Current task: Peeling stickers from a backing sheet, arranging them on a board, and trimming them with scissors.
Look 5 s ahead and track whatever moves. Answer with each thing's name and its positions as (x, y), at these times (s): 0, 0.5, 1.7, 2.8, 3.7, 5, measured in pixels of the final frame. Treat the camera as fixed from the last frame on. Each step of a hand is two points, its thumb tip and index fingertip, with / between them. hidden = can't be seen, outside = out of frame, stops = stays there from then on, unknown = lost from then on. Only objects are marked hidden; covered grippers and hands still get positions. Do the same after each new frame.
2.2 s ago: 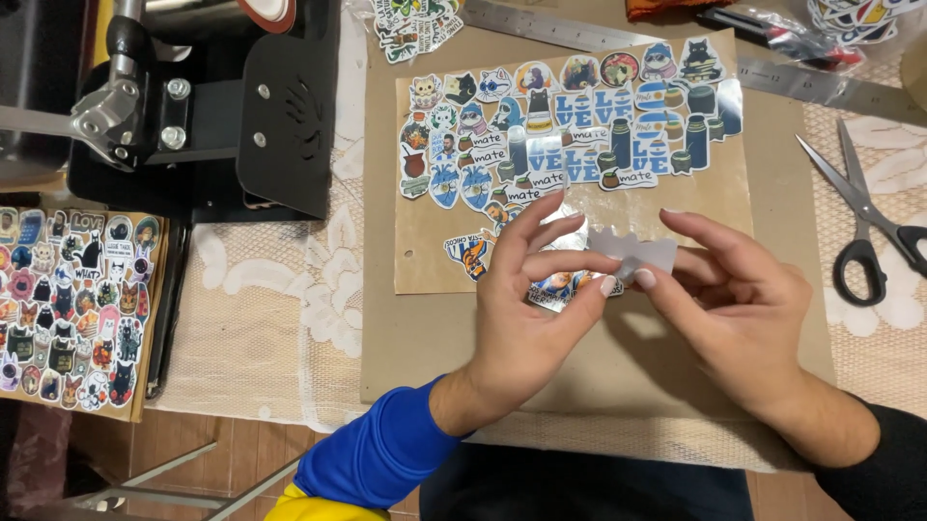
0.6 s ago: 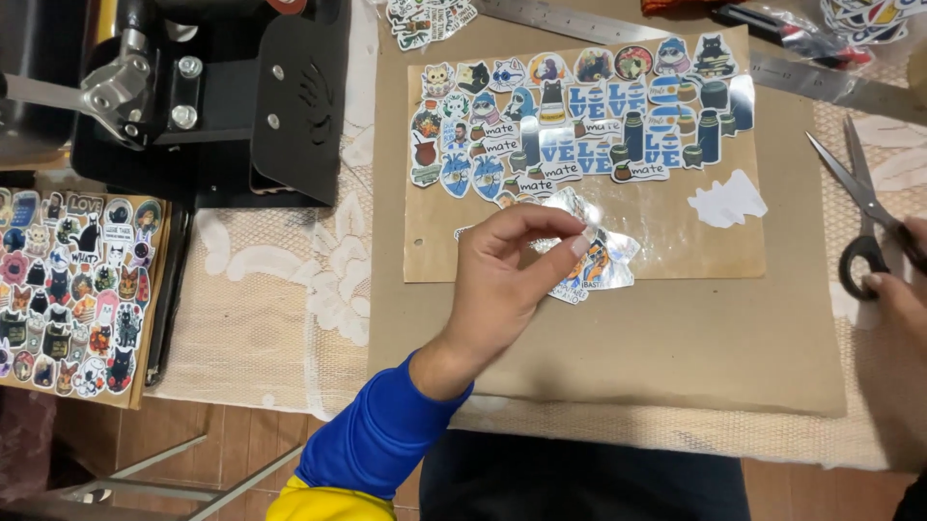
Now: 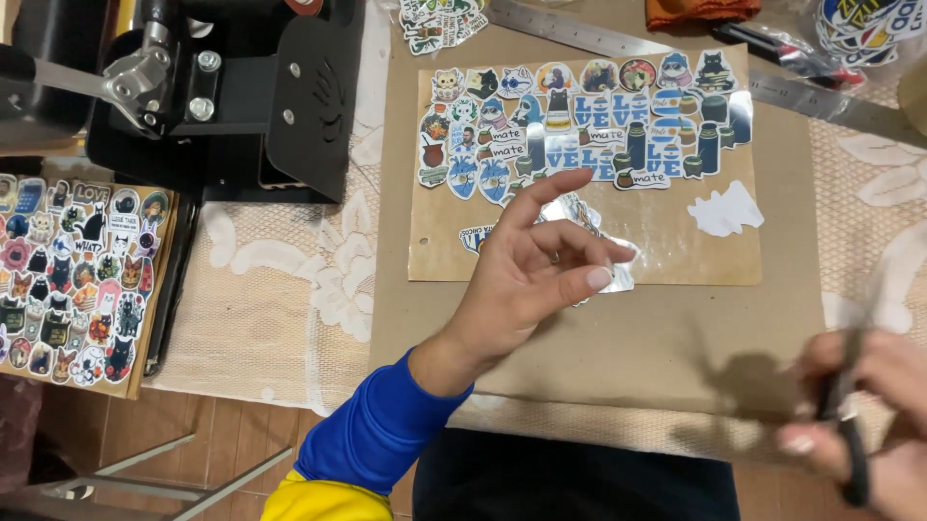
black-handled scissors: (846, 379) (677, 385) (673, 357) (687, 347) hidden (842, 255)
left hand: (604, 277)/(588, 175) (613, 289)/(602, 191) (607, 285)/(578, 207) (607, 278)/(608, 267) (586, 265)/(606, 243) (547, 226)/(550, 203)
right hand: (775, 420)/(812, 375) (638, 432)/(653, 395) (637, 394)/(666, 367) (690, 352)/(715, 331) unknown

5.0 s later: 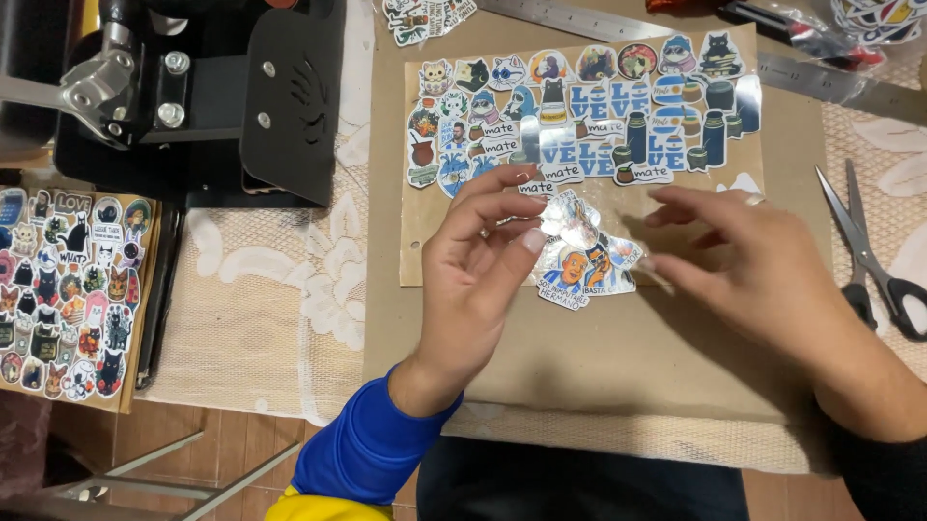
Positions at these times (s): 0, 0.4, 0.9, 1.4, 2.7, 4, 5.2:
white-backed printed die-cut sticker: (614, 268) (606, 270) (615, 251) (629, 259) (633, 262) (740, 202) (740, 202)
left hand: (536, 236)/(539, 210) (540, 240)/(544, 218) (559, 247)/(557, 210) (607, 276)/(625, 248) (606, 270)/(631, 256) (615, 280)/(626, 263) (604, 276)/(601, 277)
right hand: (647, 269)/(651, 196) (618, 303)/(602, 237) (642, 260)/(636, 230) (682, 256)/(692, 242) (650, 264)/(651, 259) (681, 283)/(665, 278) (858, 321)/(876, 276)

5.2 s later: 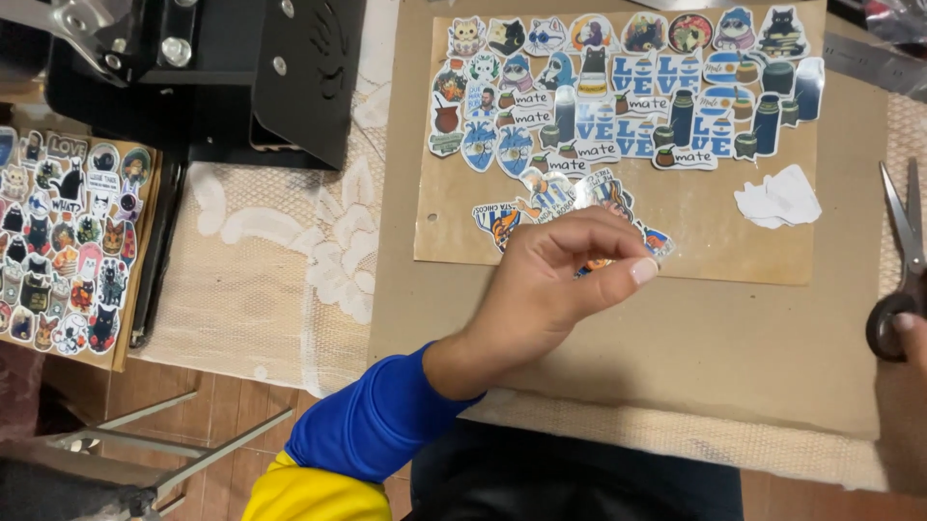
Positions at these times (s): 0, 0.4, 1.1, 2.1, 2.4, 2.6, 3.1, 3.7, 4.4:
black-handled scissors: (911, 271) (906, 380) (684, 393) (707, 383) (727, 356) (722, 363) (713, 373) (713, 376) outside
left hand: (646, 272)/(641, 272) (653, 297)/(652, 290) (645, 312)/(657, 299) (639, 300)/(641, 294) (634, 276)/(617, 168) (637, 283)/(629, 188) (624, 280)/(636, 192) (626, 276)/(640, 181) (599, 239)/(560, 123)
right hand: (883, 336)/(907, 291) (826, 393)/(843, 323) (632, 420)/(663, 395) (661, 366)/(699, 360) (737, 339)/(748, 341) (743, 345)/(750, 337) (733, 360)/(745, 352) (725, 371)/(738, 358) (896, 309)/outside

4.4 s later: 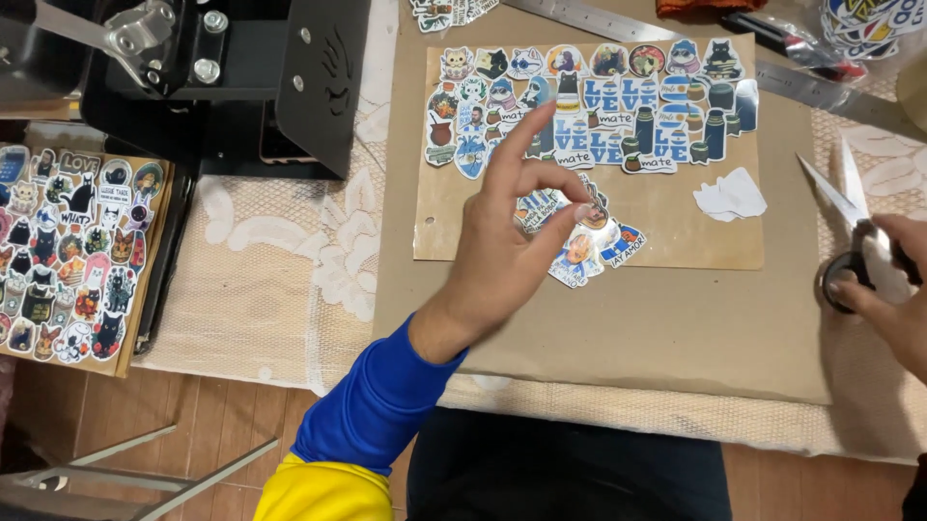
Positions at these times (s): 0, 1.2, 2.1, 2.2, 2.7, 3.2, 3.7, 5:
white-backed sticker with rounded lobes: hidden (641, 197) (656, 198) (656, 198) (714, 183) (755, 169) stops
left hand: (583, 204)/(546, 103) (587, 236)/(591, 137) (582, 225)/(594, 144) (582, 220)/(590, 145) (570, 201)/(576, 155) (604, 252)/(637, 217) (627, 281)/(661, 222) (594, 235)/(607, 213)
right hand: (844, 282)/(870, 225) (676, 193)/(663, 241) (670, 209)/(654, 203) (670, 206)/(654, 206) (721, 185)/(739, 132) (679, 225)/(676, 202) (667, 235)/(667, 239) (627, 264)/(628, 270)

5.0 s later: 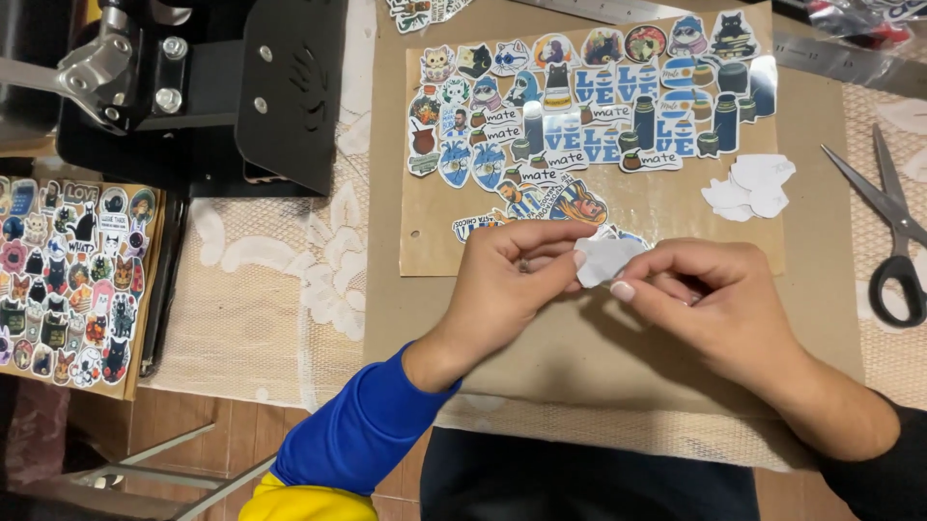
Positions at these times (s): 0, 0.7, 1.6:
small white-backed sticker: (605, 259) (606, 263) (709, 202)
right hand: (621, 286)/(623, 292) (614, 263)/(635, 253) (725, 193)/(757, 182)

